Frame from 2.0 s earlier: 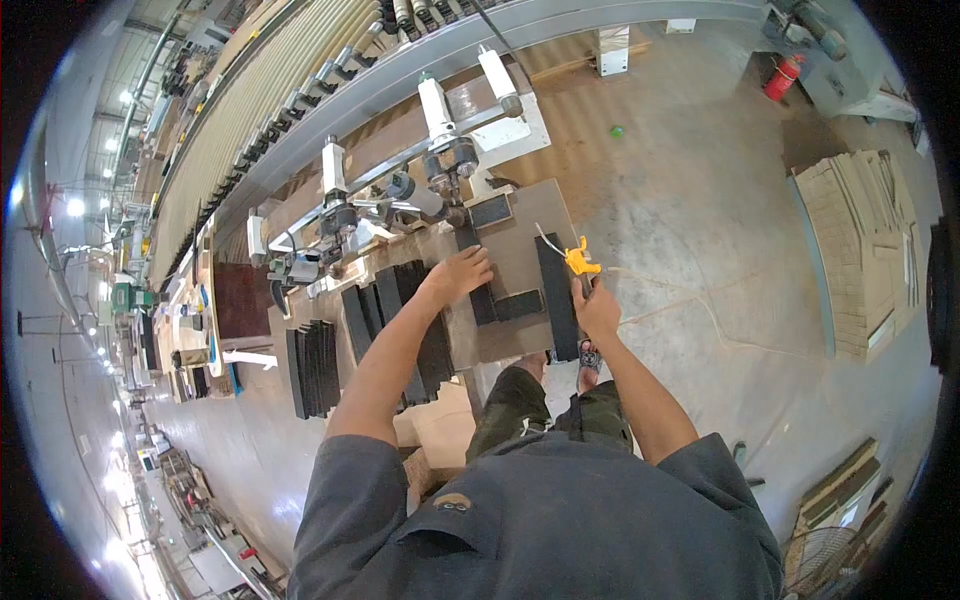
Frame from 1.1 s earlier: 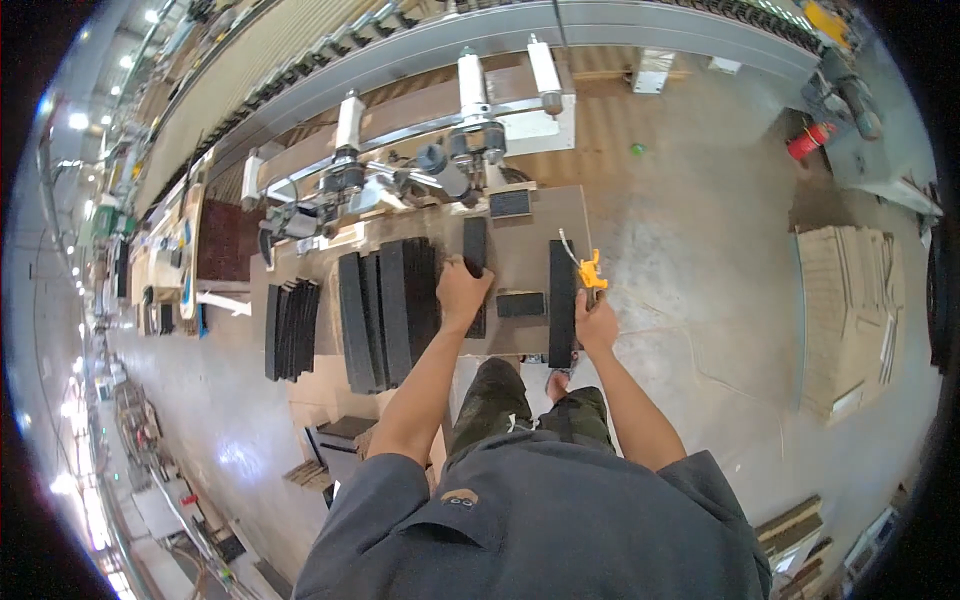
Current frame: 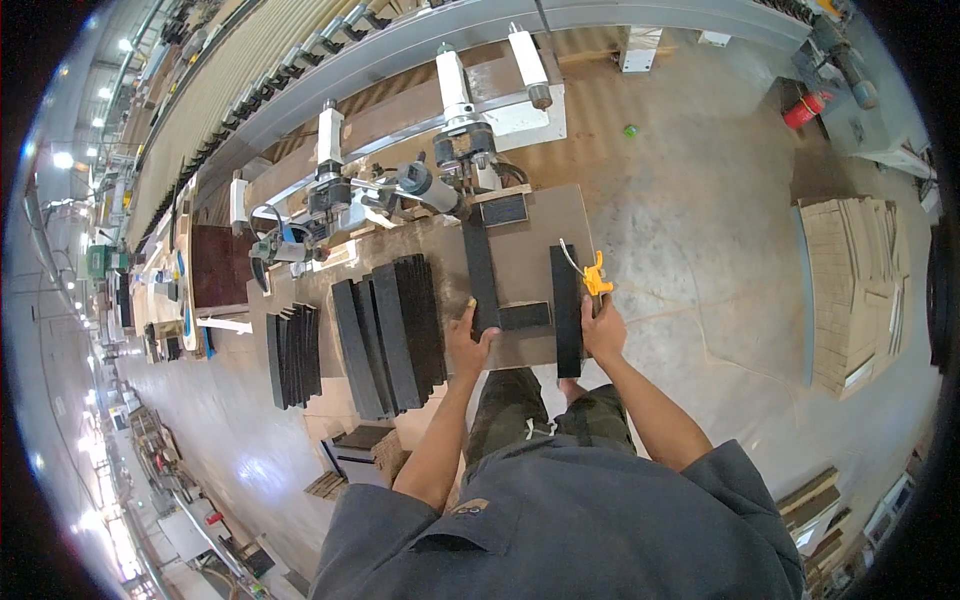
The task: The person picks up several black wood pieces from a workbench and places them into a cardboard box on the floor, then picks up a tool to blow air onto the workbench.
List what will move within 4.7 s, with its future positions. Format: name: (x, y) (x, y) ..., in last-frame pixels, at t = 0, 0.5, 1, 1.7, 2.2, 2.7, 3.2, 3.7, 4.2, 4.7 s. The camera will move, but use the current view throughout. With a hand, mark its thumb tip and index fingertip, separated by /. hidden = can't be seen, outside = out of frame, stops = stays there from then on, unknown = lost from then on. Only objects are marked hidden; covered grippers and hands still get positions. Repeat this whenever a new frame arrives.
long black wood strip: (482, 276) (483, 276) (485, 274) (482, 271) (482, 271) (437, 296) (378, 323) (378, 336) stops
long black wood strip: (567, 310) (567, 310) (567, 310) (567, 310) (567, 310) (567, 310) (567, 310) (567, 304) (529, 303) (479, 283)
left hand: (496, 330)/(470, 302) (502, 327)/(474, 302) (504, 325)/(477, 297) (503, 304)/(469, 283) (497, 288)/(483, 258) (461, 343)/(441, 310) (397, 362)/(378, 346) (583, 320)/(556, 290) (543, 313)/(498, 277) (490, 276)/(451, 258)

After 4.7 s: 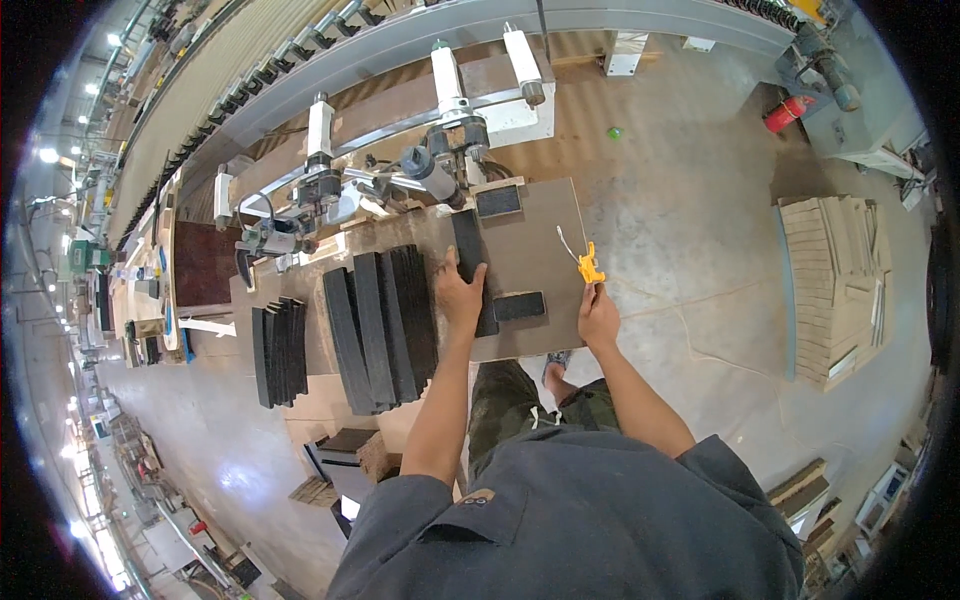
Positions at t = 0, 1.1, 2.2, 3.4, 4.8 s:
long black wood strip: (475, 273) (480, 268) (480, 264) (488, 269) (468, 297)
left hand: (486, 266)/(447, 247) (501, 322)/(472, 290) (498, 323)/(475, 294) (506, 323)/(482, 295) (466, 309)/(489, 305)

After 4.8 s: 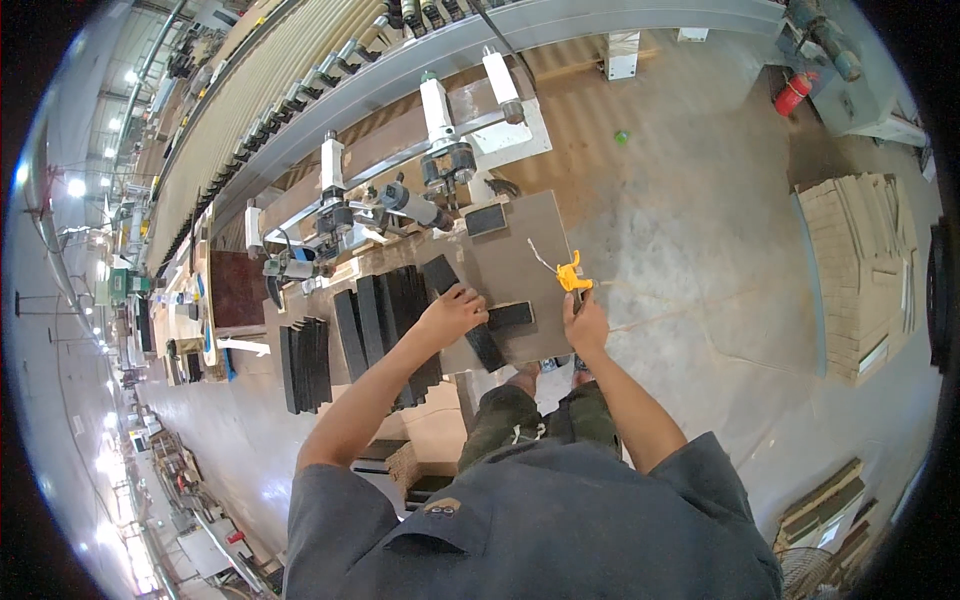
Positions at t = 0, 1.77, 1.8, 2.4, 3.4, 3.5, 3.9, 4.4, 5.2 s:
long black wood strip: (463, 312) (466, 276) (468, 278) (469, 286) (467, 287) (463, 285) (465, 269) (469, 270) (476, 267)
left hand: (461, 323)/(481, 318) (486, 303)/(460, 289) (486, 305)/(460, 291) (484, 334)/(467, 311) (480, 336)/(475, 319) (475, 329)/(469, 315) (483, 322)/(475, 304) (482, 321)/(484, 301) (490, 289)/(463, 267)
right hand: (568, 297)/(585, 294) (574, 301)/(587, 293) (574, 301)/(588, 293) (572, 304)/(589, 295) (570, 308)/(585, 306) (565, 303)/(581, 301) (565, 292)/(582, 291) (570, 293)/(585, 295) (582, 312)/(597, 312)

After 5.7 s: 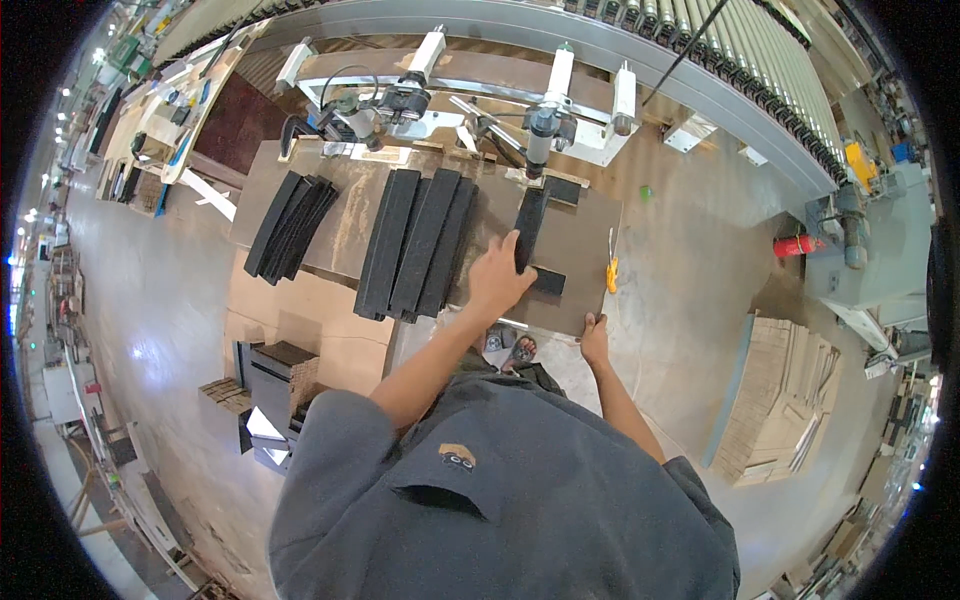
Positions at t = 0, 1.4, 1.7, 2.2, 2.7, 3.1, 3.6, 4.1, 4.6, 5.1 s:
long black wood strip: (525, 240) (428, 224) (421, 228) (423, 225) (428, 226) (423, 227) hidden hidden hidden hidden
thick bundle of black wood strips: (420, 243) (420, 243) (420, 243) (420, 243) (420, 243) (420, 243) (444, 246) (434, 246) (441, 247) (446, 247)
narrow stack of black wood strips: (374, 247) (374, 247) (374, 247) (374, 247) (374, 247) (390, 230) (399, 246) stops
left hand: (530, 270)/(515, 234) (440, 267)/(423, 249) (432, 275)/(416, 256) (433, 273)/(416, 254) (441, 274)/(424, 259) (384, 246)/(367, 234) (405, 200)/(403, 203) (386, 200)/(417, 218) (372, 231)/(407, 239) (375, 257)/(410, 275)
right hand: (588, 311)/(595, 315) (580, 301)/(585, 306) (577, 302)/(585, 306) (581, 304)/(586, 307) (585, 338)/(599, 331) (520, 310)/(523, 297) (467, 208)/(451, 219) (458, 214)/(437, 227) (473, 248)/(446, 259) (470, 276)/(447, 272)

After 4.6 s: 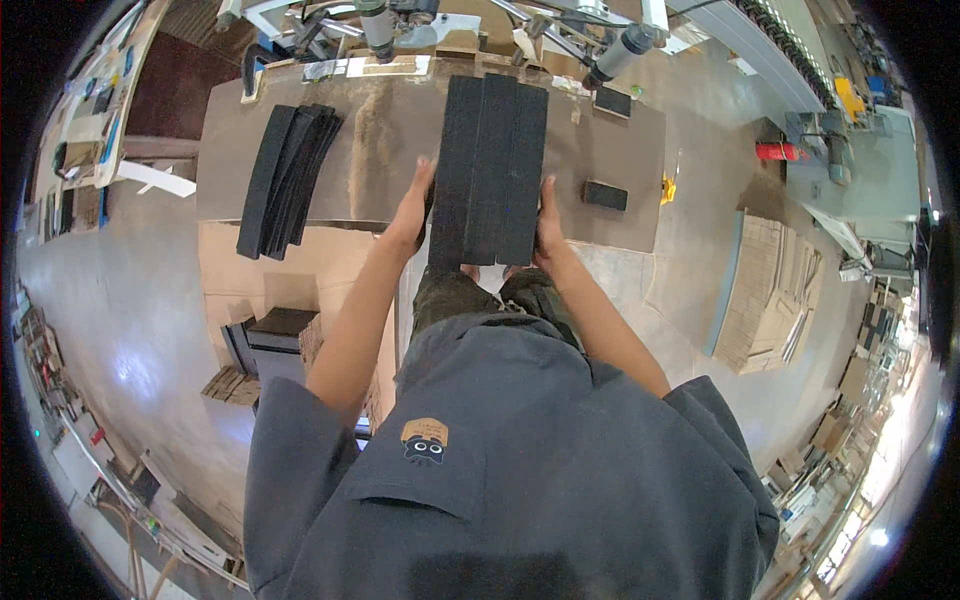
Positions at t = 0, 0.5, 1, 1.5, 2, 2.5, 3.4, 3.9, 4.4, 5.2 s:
thick bundle of black wood strips: (506, 172) (511, 171) (506, 179) (507, 178) (507, 178) (513, 180) (515, 175) (515, 175) (513, 175) (525, 187)
left hand: (421, 162)/(456, 165) (432, 194)/(465, 207) (414, 226)/(430, 222) (425, 224)/(455, 222) (401, 222)/(424, 223) (426, 257)/(443, 256) (509, 242)/(471, 208) (504, 239)/(467, 208) (493, 228)/(466, 209) (501, 249)/(472, 235)
right hand: (553, 172)/(503, 184) (549, 203)/(507, 199) (563, 232)/(527, 223) (536, 216)/(501, 217) (522, 217)/(493, 214) (520, 229)/(496, 224) (546, 218)/(522, 214) (532, 216)/(523, 212) (542, 197)/(499, 210) (548, 213)/(513, 225)

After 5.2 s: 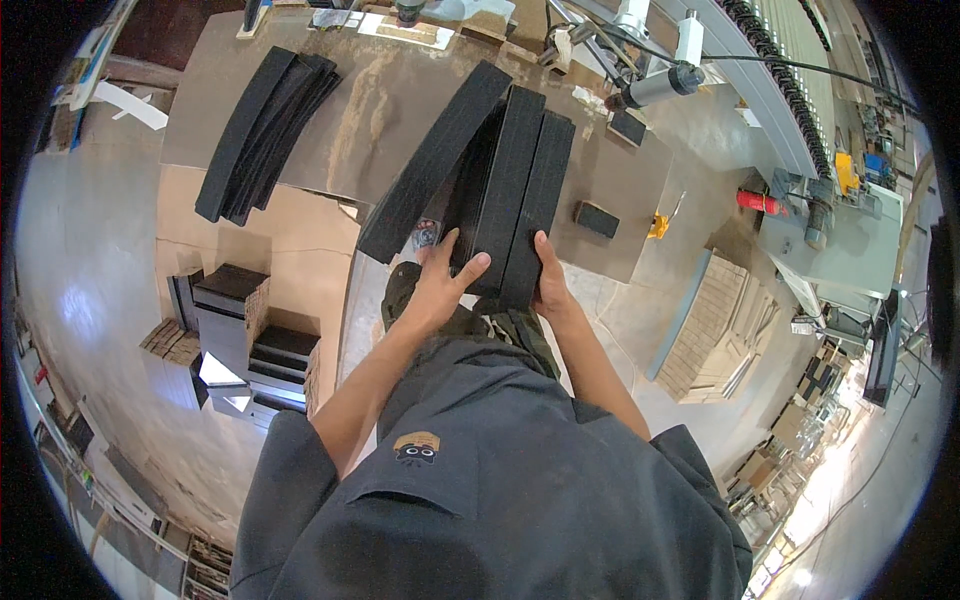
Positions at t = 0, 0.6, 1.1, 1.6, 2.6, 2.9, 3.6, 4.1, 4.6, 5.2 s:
thick bundle of black wood strips: (522, 195) (530, 200) (540, 195) (544, 190) (545, 196) (547, 197) (576, 234) (576, 197) (569, 183) (592, 108)
left hand: (483, 258)/(451, 233) (511, 271)/(465, 235) (537, 273)/(479, 244) (540, 274)/(482, 247) (536, 269)/(483, 236) (541, 274)/(495, 238) (554, 300)/(512, 244) (559, 295)/(519, 209) (543, 284)/(514, 216) (523, 213)/(535, 176)
right hand: (541, 229)/(498, 231) (561, 223)/(526, 220) (586, 216)/(546, 215) (593, 194)/(554, 200) (602, 205)/(558, 203) (588, 215)/(552, 210) (613, 260)/(570, 241) (621, 254)/(599, 197) (607, 257)/(595, 198) (640, 215)/(656, 122)

